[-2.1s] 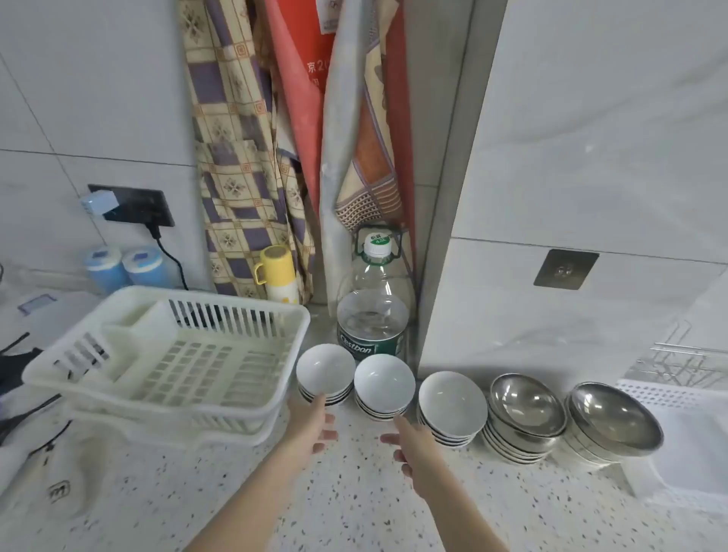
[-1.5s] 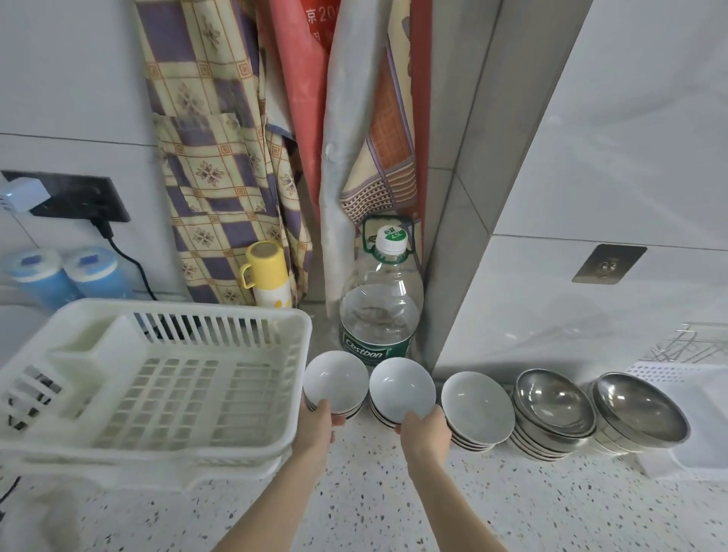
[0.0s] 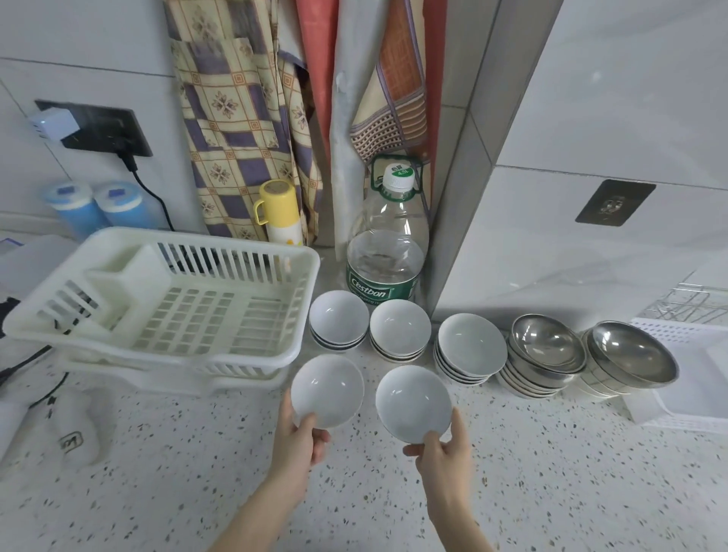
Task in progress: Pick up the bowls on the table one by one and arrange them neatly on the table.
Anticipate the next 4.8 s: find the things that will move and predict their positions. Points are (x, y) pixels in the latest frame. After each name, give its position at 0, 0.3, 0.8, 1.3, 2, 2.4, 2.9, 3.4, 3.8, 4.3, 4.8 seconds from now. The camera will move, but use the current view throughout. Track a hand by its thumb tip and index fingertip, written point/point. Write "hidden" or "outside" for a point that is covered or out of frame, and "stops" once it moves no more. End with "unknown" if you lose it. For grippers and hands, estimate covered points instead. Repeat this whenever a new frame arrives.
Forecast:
white ceramic bowl: (413, 403) (401, 406) (395, 398) stops
white ceramic bowl: (339, 316) (339, 316) (339, 316) (339, 316) (339, 316) (338, 315) (339, 315) (341, 313) (355, 344) (339, 440) (201, 465)
white ceramic bowl: (400, 327) (400, 327) (400, 327) (400, 327) (400, 327) (400, 325) (400, 325) (409, 323) (447, 357) (436, 433) (337, 468)
left hand: (311, 420)/(304, 376) (306, 418)/(299, 379) (309, 410)/(303, 375) (312, 400)/(303, 376) (333, 355)/(305, 336) (335, 334)/(314, 315) (328, 338)/(322, 311) (331, 342)/(329, 316) (339, 375)/(330, 330) (323, 481)/(307, 420) (192, 508)/(171, 458)
right hand: (430, 439)/(436, 399) (421, 441)/(424, 401) (415, 431)/(418, 393) (413, 419)/(427, 393) (419, 360)/(413, 372) (406, 338)/(412, 352) (413, 351)/(425, 333) (427, 350)/(438, 322) (460, 397)/(469, 359) (462, 471)/(463, 422) (367, 501)/(365, 448)

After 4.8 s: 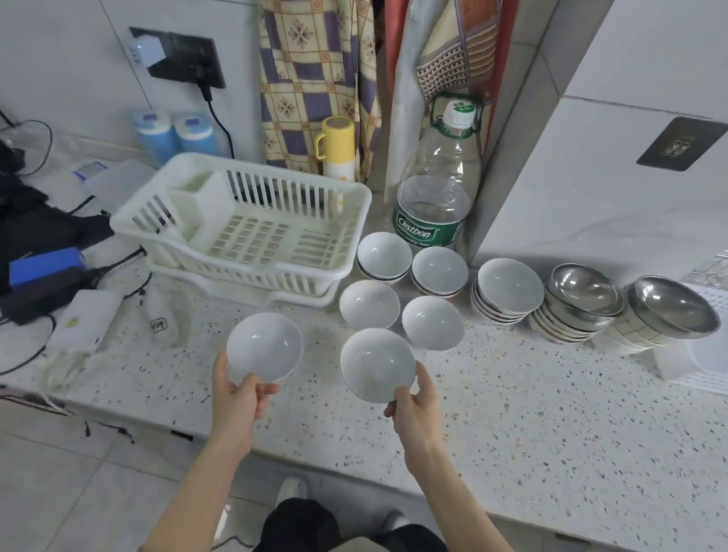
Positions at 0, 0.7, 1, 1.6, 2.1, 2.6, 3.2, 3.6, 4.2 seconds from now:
white ceramic bowl: (264, 348) (232, 316) (232, 312) (240, 312) stops
white ceramic bowl: (378, 364) (307, 338) (300, 329) stops
left hand: (255, 382)/(239, 342) (220, 345)/(214, 306) (222, 337)/(218, 301) (225, 335)/(222, 302) (218, 327)/(206, 298) (317, 306)/(321, 311) (376, 266)/(364, 263) (369, 272)/(359, 257) (371, 274)/(361, 247)
right hand: (401, 395)/(403, 355) (322, 366)/(338, 332) (313, 356)/(328, 326) (312, 351)/(334, 328) (314, 344)/(339, 335) (414, 324)/(400, 330) (452, 292)/(446, 301) (450, 288)/(455, 296) (456, 286)/(457, 285)

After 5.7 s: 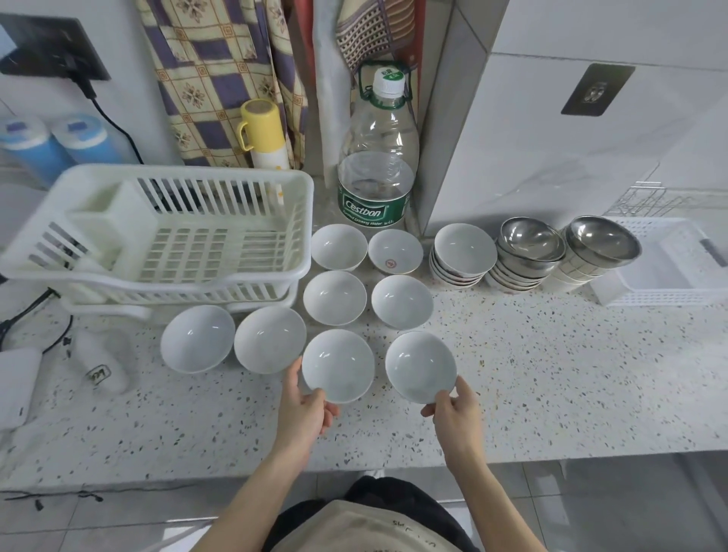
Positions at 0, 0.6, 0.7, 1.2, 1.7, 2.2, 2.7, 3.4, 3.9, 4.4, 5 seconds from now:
white ceramic bowl: (465, 249) (465, 249) (465, 249) (465, 249) (465, 249) (465, 249) (465, 249) (466, 248) (459, 248) (425, 251) (419, 271)
left hand: (319, 394)/(308, 353) (321, 392)/(314, 352) (321, 393)/(313, 354) (328, 388)/(318, 368) (328, 384)/(318, 368) (347, 409)/(347, 418) (409, 353)/(405, 358) (453, 261)/(428, 243) (438, 270)/(427, 240) (409, 282)/(400, 248) (404, 298)/(393, 266)
right hand: (444, 392)/(438, 368) (439, 391)/(431, 367) (438, 390)/(430, 367) (429, 388)/(430, 367) (420, 393)/(429, 369) (418, 389)/(433, 366) (500, 358)/(496, 348) (512, 299)/(500, 296) (499, 297)/(487, 292) (476, 265)/(475, 273) (476, 275)/(473, 266)

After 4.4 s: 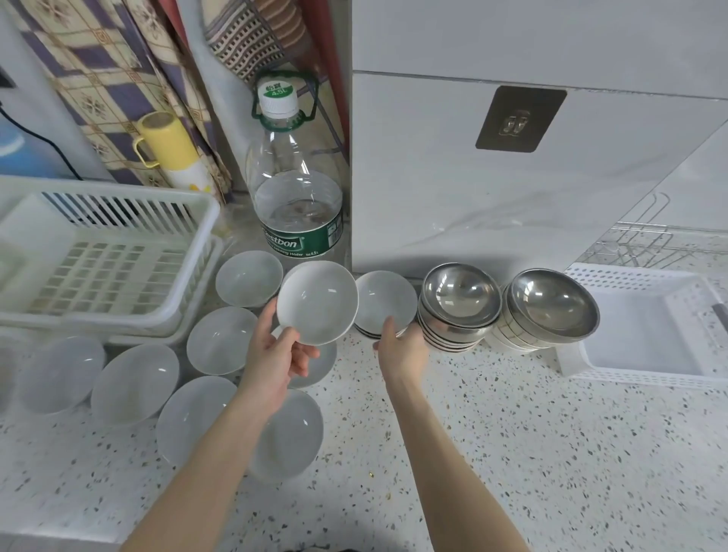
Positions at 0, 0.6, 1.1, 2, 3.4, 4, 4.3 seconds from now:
white ceramic bowl: (317, 302) (303, 327) (284, 323) (279, 353) (302, 432) (367, 462) (369, 468)
white ceramic bowl: (384, 300) (379, 302) (368, 307) (377, 386) (372, 378) stops
left hand: (296, 335)/(293, 293) (282, 357)/(278, 315) (265, 356)/(257, 318) (257, 387)/(257, 347) (258, 456)/(272, 400) (334, 469)/(330, 402) (348, 509)/(327, 405)
right hand: (393, 318)/(398, 324) (391, 330)/(397, 316) (388, 338)/(388, 303) (397, 420)/(399, 378) (386, 440)/(368, 439) (410, 478)/(400, 455) (411, 477)/(404, 454)

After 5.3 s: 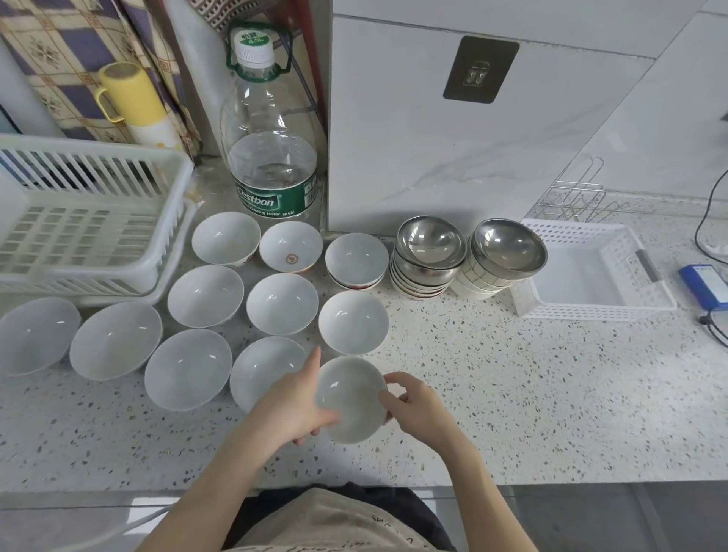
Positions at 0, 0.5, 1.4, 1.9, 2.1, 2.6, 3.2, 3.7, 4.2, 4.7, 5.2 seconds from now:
white ceramic bowl: (356, 258) (356, 258) (356, 258) (355, 256) (353, 262) (369, 329) (421, 343) (430, 332) stops
stainless steel bowl: (430, 244) (430, 244) (431, 241) (434, 242) (442, 212) (484, 303) (513, 341) (509, 334) (502, 331) (499, 333) (502, 328)
left hand: (337, 412)/(320, 340) (338, 263)/(327, 267) (329, 268)/(331, 246) (324, 271)/(323, 247) (321, 279)/(320, 252) (330, 343)/(338, 309) (389, 350)/(391, 323) (407, 344)/(404, 324) (402, 349)/(385, 316) (416, 349)/(385, 310) (421, 354)/(396, 307)
right hand: (382, 390)/(376, 380) (462, 279)/(456, 283) (456, 261)/(465, 273) (465, 247)/(466, 261) (476, 235)/(471, 243) (514, 337)/(518, 323) (536, 374)/(532, 364) (534, 351)/(533, 341) (526, 352)/(526, 340) (517, 360)/(520, 349) (530, 355)/(525, 348)

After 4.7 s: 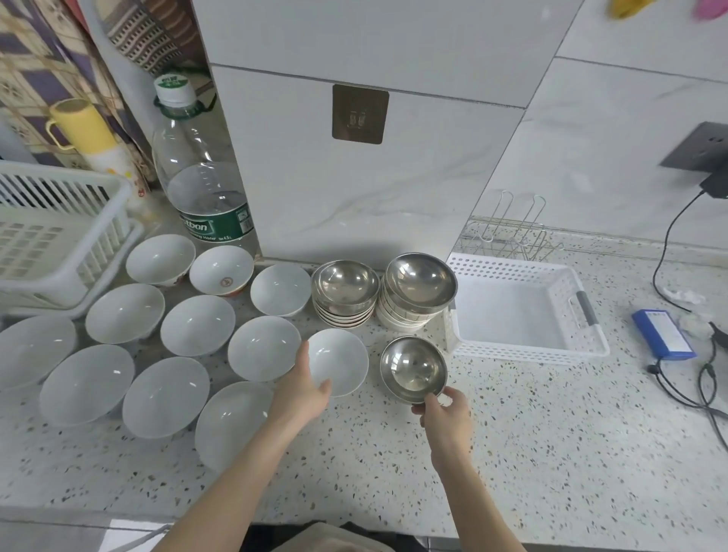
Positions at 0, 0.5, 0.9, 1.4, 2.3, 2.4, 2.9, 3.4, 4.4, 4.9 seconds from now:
stainless steel bowl: (345, 286) (345, 286) (345, 286) (346, 286) (276, 280) (272, 284) (246, 295) (254, 335) (277, 366) (315, 390)
cream ceramic bowl: hidden hidden hidden hidden (346, 288) (346, 288) (339, 291) (329, 433) (322, 440) (321, 454)
left hand: (325, 379)/(302, 338) (324, 385)/(311, 335) (309, 324)/(304, 307) (324, 289)/(320, 272) (248, 295)/(243, 275) (246, 298)/(239, 279) (223, 310)/(213, 293) (231, 358)/(219, 339) (246, 388)/(239, 362) (280, 410)/(281, 381)
right hand: (430, 398)/(438, 386) (437, 394)/(438, 386) (363, 298)/(360, 316) (374, 316)/(370, 310) (359, 312)/(364, 315) (359, 312)/(370, 312) (364, 317)/(361, 301) (366, 450)/(358, 421) (356, 453)/(352, 423) (352, 445)/(357, 421)

